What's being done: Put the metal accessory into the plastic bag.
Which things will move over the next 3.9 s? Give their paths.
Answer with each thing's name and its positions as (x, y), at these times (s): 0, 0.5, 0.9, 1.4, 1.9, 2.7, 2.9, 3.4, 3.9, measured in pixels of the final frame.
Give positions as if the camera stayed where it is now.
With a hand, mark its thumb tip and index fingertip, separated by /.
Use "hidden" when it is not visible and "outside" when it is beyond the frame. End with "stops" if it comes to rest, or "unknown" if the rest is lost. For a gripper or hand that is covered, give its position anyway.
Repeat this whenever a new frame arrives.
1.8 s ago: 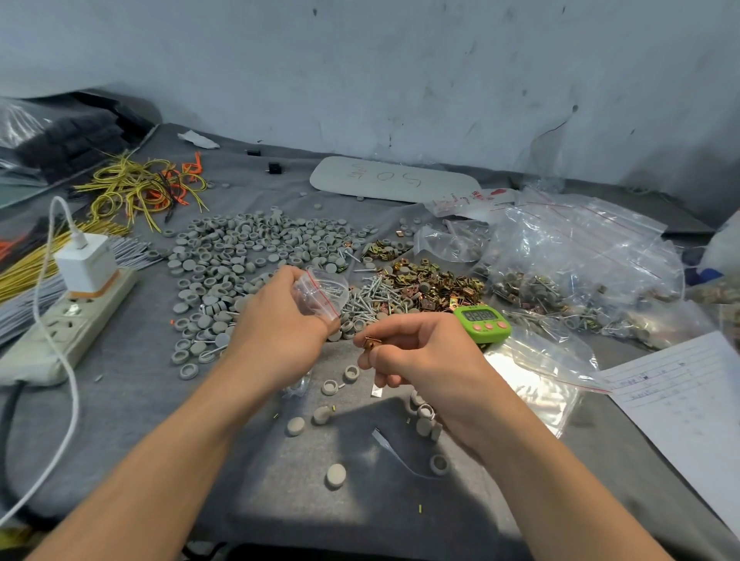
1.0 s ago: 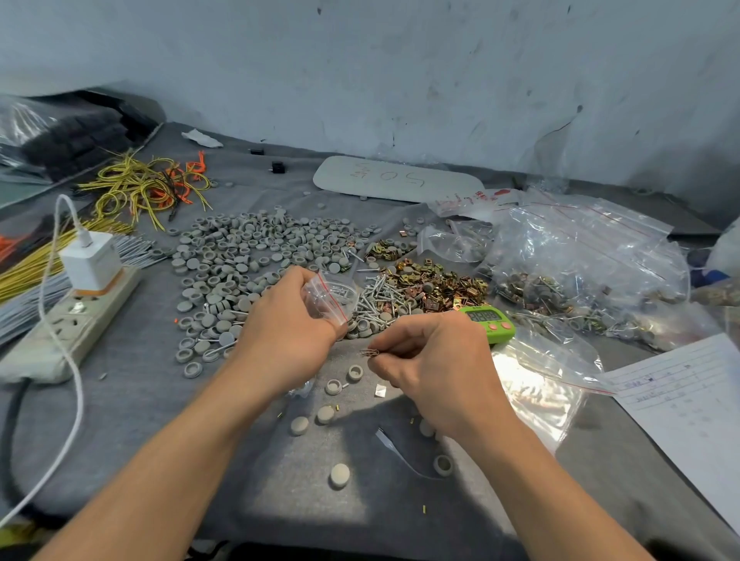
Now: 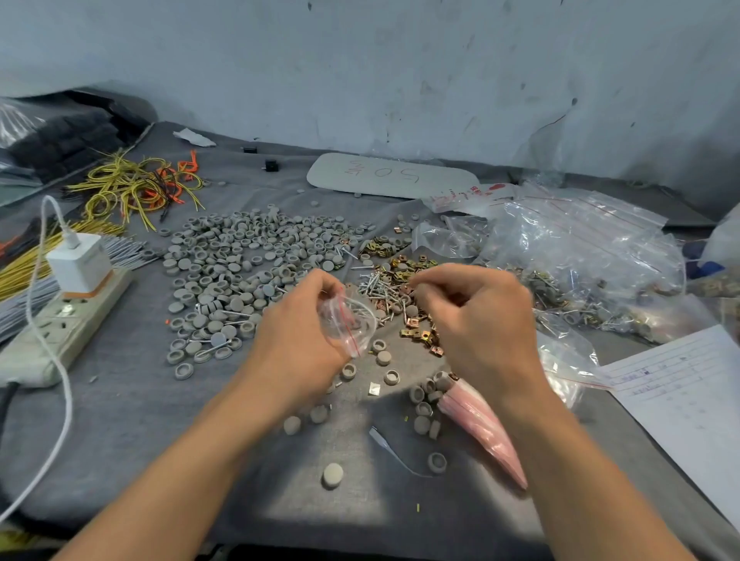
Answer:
small clear zip bag with hardware: (346, 327) (290, 286) (322, 318) (333, 318) (337, 322) (356, 334) (368, 334) (316, 294) (311, 287)
brass metal clip: hidden hidden hidden (399, 311) (387, 322) hidden hidden hidden hidden
left hand: (354, 348)/(351, 306) (303, 302)/(283, 253) (301, 337)/(314, 283) (312, 335)/(325, 285) (319, 334)/(330, 288) (352, 352)/(363, 296) (380, 363)/(381, 300) (346, 316)/(329, 264) (341, 308)/(324, 258)
right hand: (417, 285)/(406, 278) (424, 337)/(420, 331) (411, 327)/(399, 336) (406, 303)/(387, 312) (386, 336)/(372, 306) (371, 348)/(363, 320) (350, 334)/(352, 315) (454, 310)/(439, 311) (415, 316)/(410, 307)

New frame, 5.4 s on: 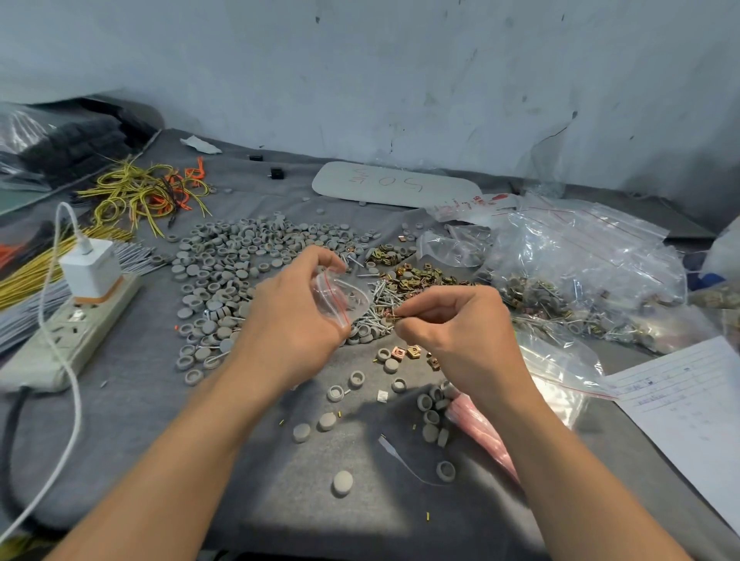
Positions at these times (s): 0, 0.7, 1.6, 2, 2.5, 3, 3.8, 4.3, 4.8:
small clear zip bag with hardware: (339, 303) (364, 331) (329, 298) (341, 304) (356, 313) (360, 311) (353, 309) (363, 312) (374, 324)
left hand: (351, 322)/(348, 272) (374, 360)/(382, 302) (350, 323)/(337, 267) (356, 326)/(347, 274) (388, 337)/(373, 278) (394, 340)/(369, 277) (385, 331)/(375, 277) (401, 338)/(381, 278) (409, 358)/(384, 297)
right hand: (394, 327)/(394, 319) (360, 329)/(368, 324) (413, 351)/(396, 354) (395, 335)/(385, 337) (378, 333)/(375, 333) (380, 343)/(379, 333) (414, 337)/(408, 318) (393, 320)/(390, 332) (402, 308)/(384, 292)

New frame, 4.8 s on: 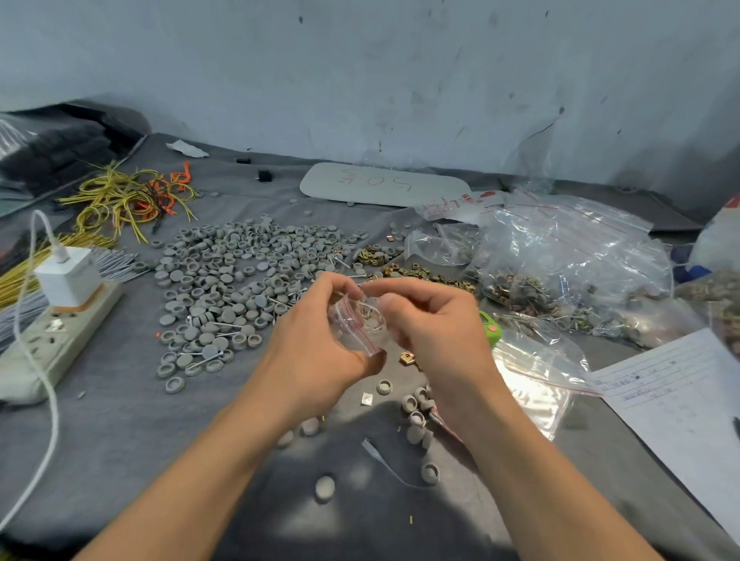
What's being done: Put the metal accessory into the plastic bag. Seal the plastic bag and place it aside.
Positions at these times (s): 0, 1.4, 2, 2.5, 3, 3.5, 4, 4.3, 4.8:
small clear zip bag with hardware: (355, 326) (343, 311) (283, 298) (280, 314) (325, 317) (356, 320) (353, 322) (357, 329) (360, 331)
left hand: (391, 359)/(364, 298) (361, 340)/(351, 268) (281, 294)/(289, 229) (266, 256)/(304, 241) (303, 276)/(316, 272) (325, 286)/(327, 291) (318, 288)/(319, 294) (340, 296)/(336, 296) (348, 301)/(345, 305)
right hand: (382, 309)/(363, 294) (420, 310)/(413, 299) (394, 342)/(368, 324) (301, 372)/(291, 350) (348, 352)/(330, 345) (391, 291)/(387, 292) (389, 291)/(388, 305) (384, 291)/(384, 311) (381, 281)/(376, 309)

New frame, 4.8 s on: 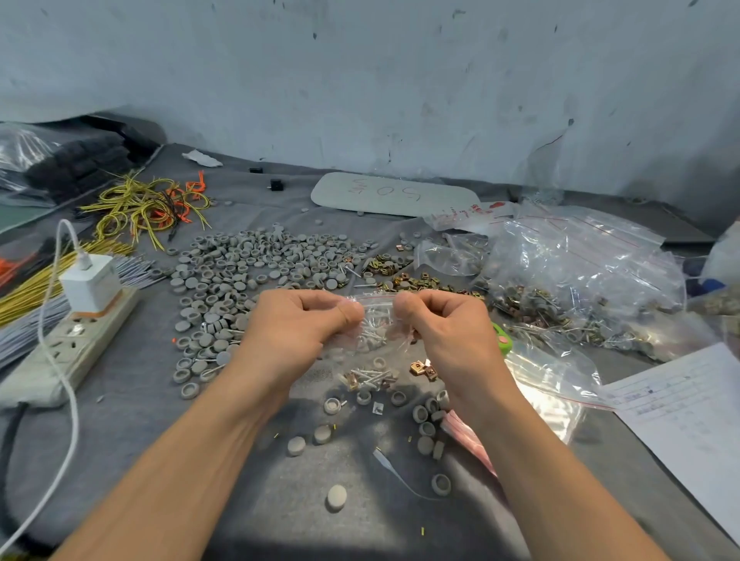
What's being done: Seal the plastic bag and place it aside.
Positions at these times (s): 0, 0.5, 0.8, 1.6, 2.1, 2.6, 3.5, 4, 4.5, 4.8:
small clear zip bag with hardware: (372, 341) (371, 348) (372, 351) (376, 343) (377, 341) (407, 294) (608, 274) hidden hidden hidden
small clear zip bag with red strip: hidden hidden hidden hidden hidden hidden hidden (496, 427) (495, 449) (498, 450)
left hand: (361, 311)/(358, 315) (370, 316)/(368, 311) (377, 318)/(377, 316) (372, 301)/(373, 306) (354, 293)/(363, 309) (408, 332)/(397, 299) (610, 302)/(565, 263) (473, 344)/(502, 310) (480, 398)/(495, 381) (481, 414)/(489, 411)
right hand: (394, 292)/(388, 320) (381, 304)/(382, 323) (377, 308)/(374, 317) (395, 316)/(397, 320) (401, 308)/(405, 317) (401, 310)/(392, 314) (618, 309)/(645, 282) (541, 387)/(528, 378) (484, 415)/(486, 404) (492, 413)/(498, 416)

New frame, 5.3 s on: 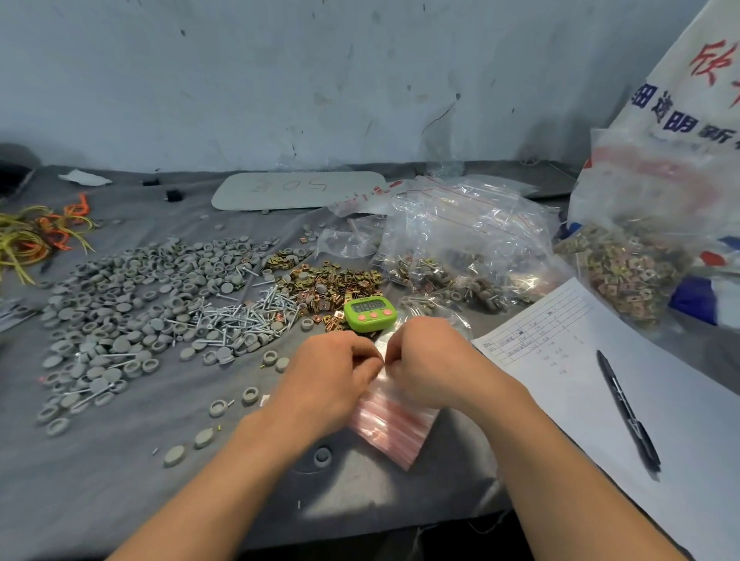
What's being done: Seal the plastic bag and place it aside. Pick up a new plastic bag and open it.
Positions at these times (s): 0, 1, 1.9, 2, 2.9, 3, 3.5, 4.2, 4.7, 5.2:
small clear zip bag with red strip: (395, 399) (254, 268) (163, 313) (185, 308) (220, 320) (226, 319) (237, 336) (214, 373) (231, 343) (223, 301)
left hand: (380, 358)/(386, 346) (206, 284)/(196, 262) (216, 332)/(201, 326) (233, 323)/(212, 326) (234, 361)/(248, 352) (245, 358)/(243, 358) (262, 338)/(230, 348) (216, 317)/(229, 317) (198, 323)/(177, 328) (234, 341)/(243, 320)
right hand: (399, 361)/(394, 374) (253, 292)/(255, 292) (203, 285)/(220, 347) (218, 286)/(230, 344) (225, 322)/(225, 360) (247, 329)/(239, 361) (250, 307)/(235, 350) (213, 305)/(208, 342) (249, 331)/(269, 348) (239, 317)/(210, 309)

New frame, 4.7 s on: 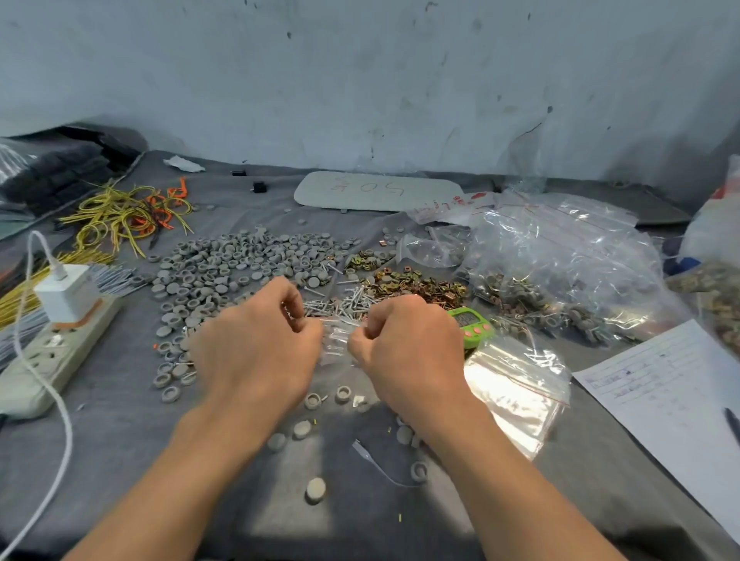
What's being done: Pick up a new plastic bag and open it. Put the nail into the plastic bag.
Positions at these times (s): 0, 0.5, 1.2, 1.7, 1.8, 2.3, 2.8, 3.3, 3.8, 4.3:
small clear zip bag with red strip: (334, 340) (332, 298) (276, 281) (312, 331) (302, 325) (220, 309) (239, 324) (255, 331) (263, 330) (283, 335)
silver nail: hidden hidden hidden hidden hidden hidden hidden hidden (336, 349) (296, 335)
left hand: (309, 316)/(294, 319) (344, 339)/(357, 320) (321, 321)/(335, 287) (298, 345)/(328, 298) (291, 339)/(304, 297) (243, 331)/(223, 261) (261, 355)/(235, 305) (277, 356)/(252, 307) (286, 359)/(263, 299) (303, 359)/(283, 301)
right hand: (354, 330)/(376, 351) (346, 316)/(327, 305) (324, 325)/(335, 363) (313, 344)/(296, 341) (306, 333)/(284, 324) (286, 356)/(277, 317) (330, 357)/(310, 353) (322, 336)/(307, 336) (343, 344)/(338, 352) (311, 337)/(298, 330)

